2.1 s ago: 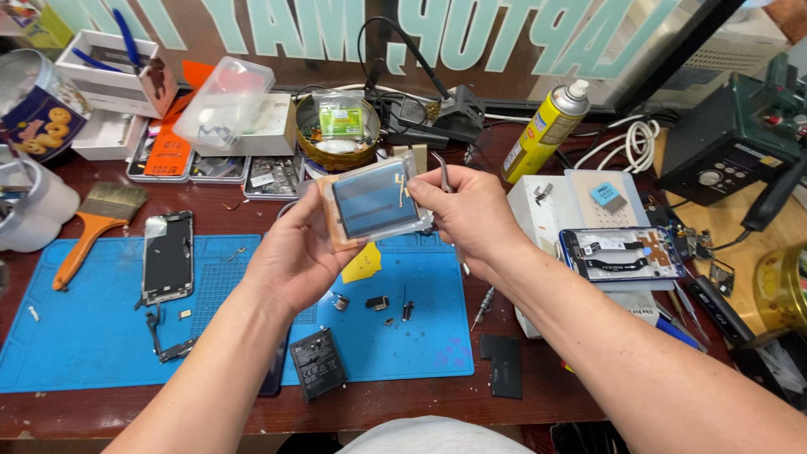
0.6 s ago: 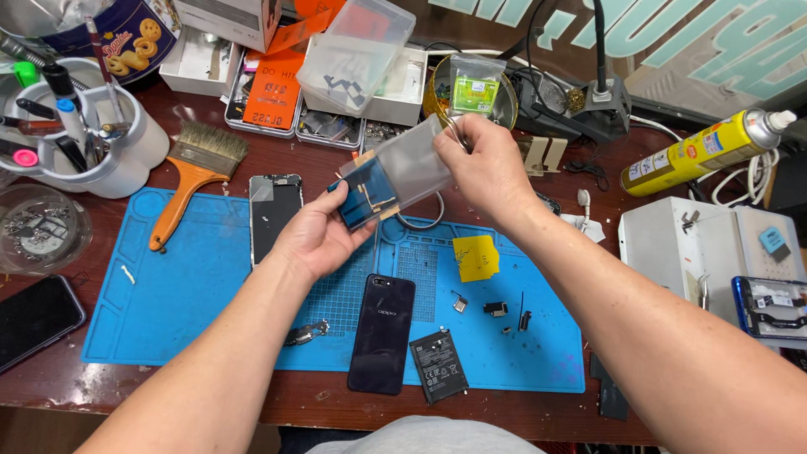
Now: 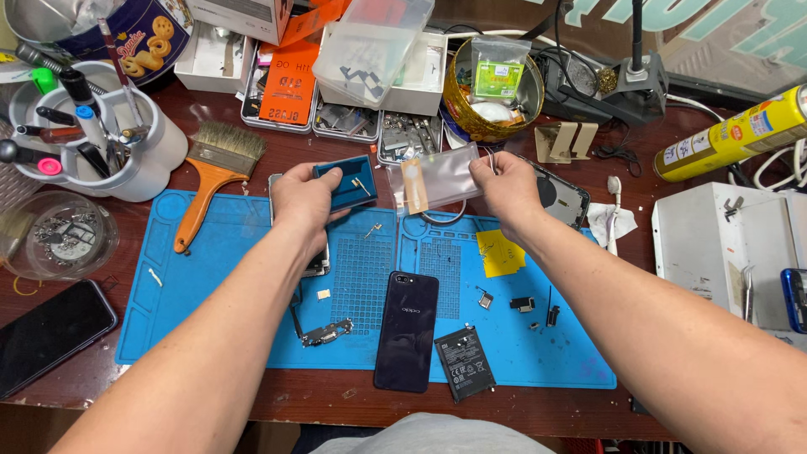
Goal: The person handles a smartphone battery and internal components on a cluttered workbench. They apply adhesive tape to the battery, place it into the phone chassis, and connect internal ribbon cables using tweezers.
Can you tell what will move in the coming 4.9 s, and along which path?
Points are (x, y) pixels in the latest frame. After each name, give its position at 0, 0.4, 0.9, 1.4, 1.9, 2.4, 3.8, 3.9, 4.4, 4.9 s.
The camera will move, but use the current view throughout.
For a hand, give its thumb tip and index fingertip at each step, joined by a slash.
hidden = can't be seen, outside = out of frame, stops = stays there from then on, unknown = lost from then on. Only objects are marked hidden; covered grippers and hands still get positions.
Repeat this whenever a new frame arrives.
black replacement phone battery: (345, 183) (351, 177) (335, 186) (433, 157) (542, 211) (691, 251) (691, 254) (689, 260) (703, 255) (709, 260)
blue protective film: (345, 183) (350, 178) (334, 186) hidden hidden hidden (654, 240) (655, 247) (671, 243) (676, 248)
curved metal tweezers: (492, 161) (483, 162) (495, 168) (536, 184) (602, 210) (739, 246) (712, 284) (773, 254) (785, 236) (794, 232)
small gold flex strip: (361, 187) (387, 192) stops
left hand: (339, 171)/(340, 171) (349, 174)/(342, 166) (317, 182)/(317, 177) (354, 156)/(394, 184) (531, 199)/(553, 193) (661, 237)/(689, 233) (659, 218)/(696, 233) (656, 222)/(719, 253) (673, 215)/(764, 253) (689, 224)/(743, 254)
right hand: (471, 163)/(472, 174) (463, 161)/(466, 170) (472, 170)/(480, 169) (453, 174)/(460, 166) (572, 231)/(565, 226) (731, 264)/(737, 268) (716, 295)/(706, 274) (767, 262)/(755, 241) (781, 239)/(764, 215) (769, 242)/(760, 241)

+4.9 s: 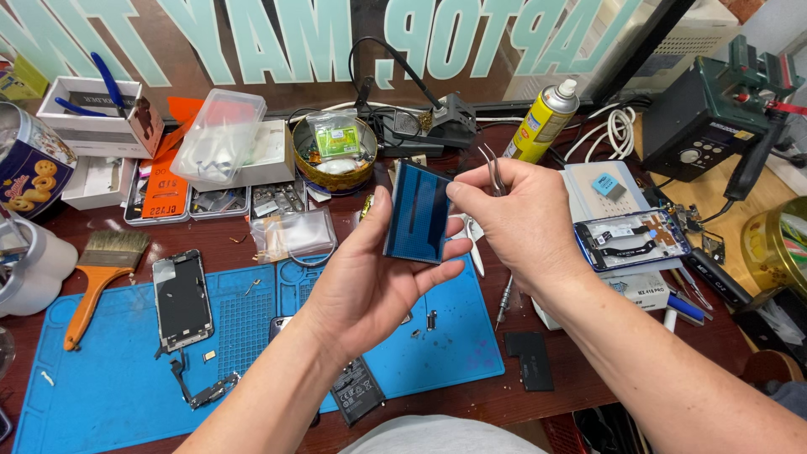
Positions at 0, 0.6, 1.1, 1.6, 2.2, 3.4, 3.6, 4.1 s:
black replacement phone battery: (417, 212) (413, 212) (288, 205) (240, 228) (152, 233) (430, 198) (520, 212) (584, 215)
blue protective film: (419, 212) (413, 212) (393, 209) (379, 240) (287, 219) stops
curved metal tweezers: (496, 177) (467, 218) (450, 185) (412, 214) (314, 187) (314, 222) stops
left hand: (375, 189)/(441, 200) (378, 197)/(423, 200) (249, 193)/(307, 187) (200, 217)/(255, 214) (110, 226)/(170, 218) (455, 226)/(399, 156) (541, 242)/(493, 169) (621, 202)/(553, 184)
right hand: (451, 187)/(453, 188) (434, 205)/(440, 207) (421, 191)/(427, 200) (397, 224)/(397, 226) (301, 203)/(304, 198) (463, 197)/(462, 193) (556, 216)/(549, 211) (712, 226)/(702, 226)

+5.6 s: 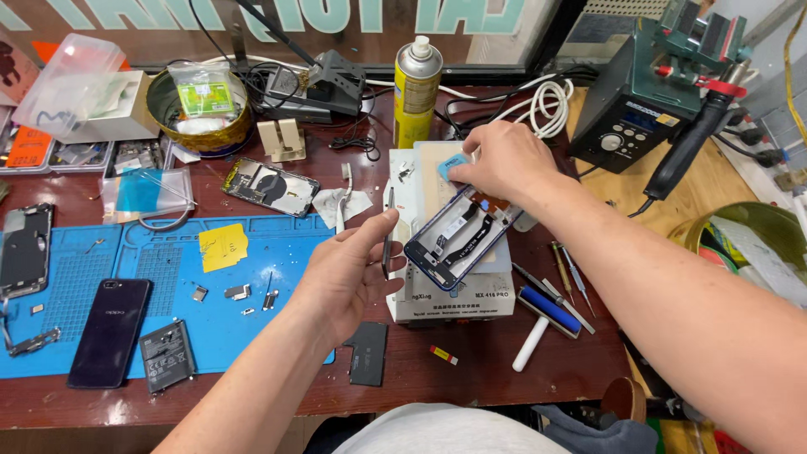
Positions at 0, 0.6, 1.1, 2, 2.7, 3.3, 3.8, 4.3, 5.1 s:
black replacement phone battery: (388, 233) (329, 200) (222, 244) (359, 133) (528, 161) (543, 177) (499, 176) (469, 205) (444, 224)
blue open phone chassis: (463, 233) (463, 233) (463, 233) (463, 233) (451, 225) (448, 222) (441, 237) (444, 233) (451, 223)
small blue scraper blade: (453, 168) (396, 137) (318, 155) hidden (324, 168) stops
left hand: (394, 214)/(395, 231) (316, 185)/(334, 195) (202, 229)/(232, 238) (382, 164)/(328, 96) (459, 250)/(431, 229) (464, 215)/(474, 202) (462, 224)/(461, 214) (456, 216)/(449, 210) (394, 240)/(407, 222)
right hand: (461, 174)/(476, 153) (407, 130)/(409, 118) (329, 155)/(330, 153) (393, 128)/(396, 130) (574, 171)/(573, 170) (586, 189)/(584, 188) (537, 186)/(533, 186) (499, 202)/(496, 202) (480, 216)/(477, 213)

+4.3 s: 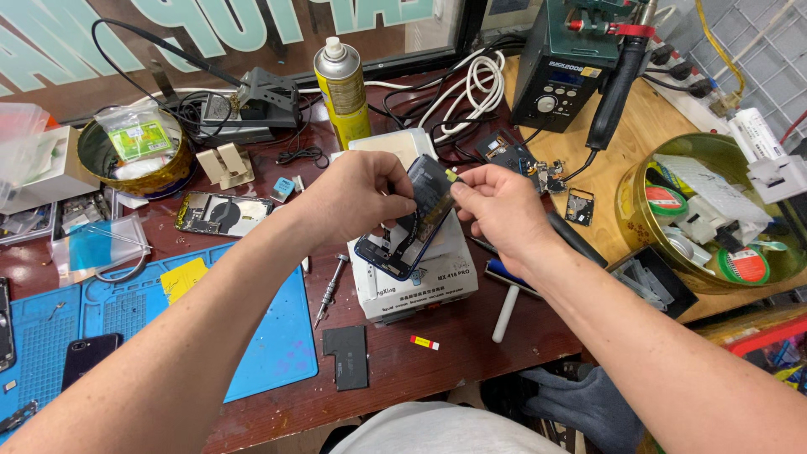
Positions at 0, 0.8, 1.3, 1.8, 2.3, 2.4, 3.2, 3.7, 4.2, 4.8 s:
black replacement phone battery: (427, 195) (409, 219) (409, 219) (409, 222) (409, 223) (409, 224) (425, 197) (411, 185) stops
blue open phone chassis: (406, 228) (416, 217) (416, 218) (416, 219) (417, 218) (416, 220) (429, 186) (415, 170) (417, 177) (411, 179)
left hand: (413, 209)/(406, 204) (362, 245)/(372, 225) (373, 235)/(376, 230) (375, 235)/(375, 230) (378, 236)/(377, 231) (378, 237)/(377, 231) (392, 220)/(393, 218) (393, 209)/(405, 194) (395, 213)/(405, 200) (389, 212)/(400, 200)
right hand: (455, 187)/(453, 187) (440, 205)/(438, 202) (442, 214)/(446, 199) (436, 216)/(442, 200) (437, 218)/(442, 202) (440, 218)/(447, 200) (460, 203)/(446, 206) (456, 149)/(454, 115) (439, 148)/(438, 141) (428, 166)/(422, 147)

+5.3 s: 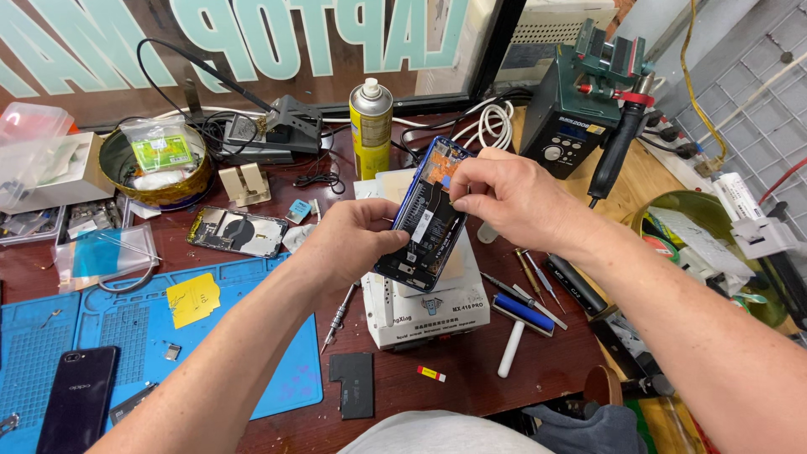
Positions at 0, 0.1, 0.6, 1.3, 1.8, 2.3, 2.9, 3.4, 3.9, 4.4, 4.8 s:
black replacement phone battery: (427, 224) (427, 225) (423, 226) (423, 234) (424, 247) (423, 252) (433, 255) stops
blue open phone chassis: (429, 214) (428, 215) (425, 218) (425, 226) (426, 243) (425, 249) stops
left hand: (407, 238)/(417, 228) (407, 237)/(417, 228) (404, 239)/(414, 230) (407, 249)/(413, 239) (419, 268)/(411, 252) (414, 272)/(388, 242) (427, 234)/(430, 231) (443, 217)/(432, 220) (447, 216)/(435, 219) (405, 221)/(397, 226) (377, 249)/(375, 252)
right hand: (459, 206)/(461, 199) (461, 207)/(464, 199) (463, 213)/(452, 193) (470, 187)/(469, 171) (453, 252)/(461, 215) (446, 225)/(447, 208) (456, 238)/(455, 219) (460, 234)/(451, 220) (458, 242)/(448, 222) (459, 222)/(460, 198) (380, 239)/(373, 228)

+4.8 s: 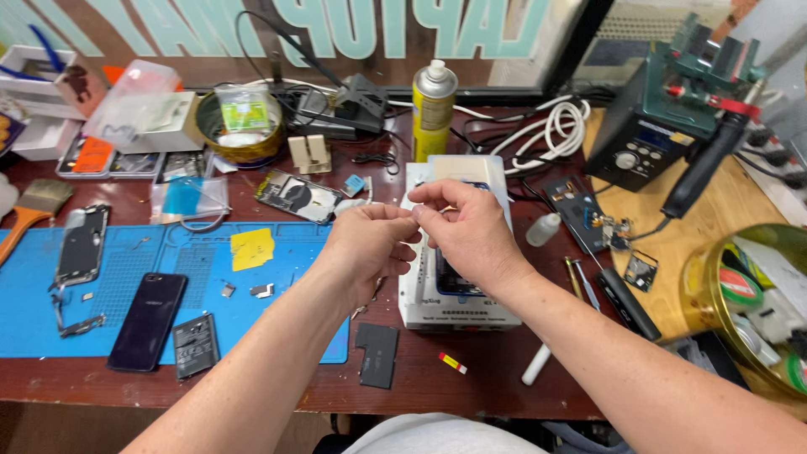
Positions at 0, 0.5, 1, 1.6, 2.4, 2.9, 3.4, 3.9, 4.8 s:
left hand: (416, 221)/(414, 224) (199, 249)/(202, 254) (3, 272)/(12, 274) outside outside outside outside outside outside
right hand: (420, 211)/(414, 200) (185, 238)/(189, 239) outside outside outside outside outside outside outside

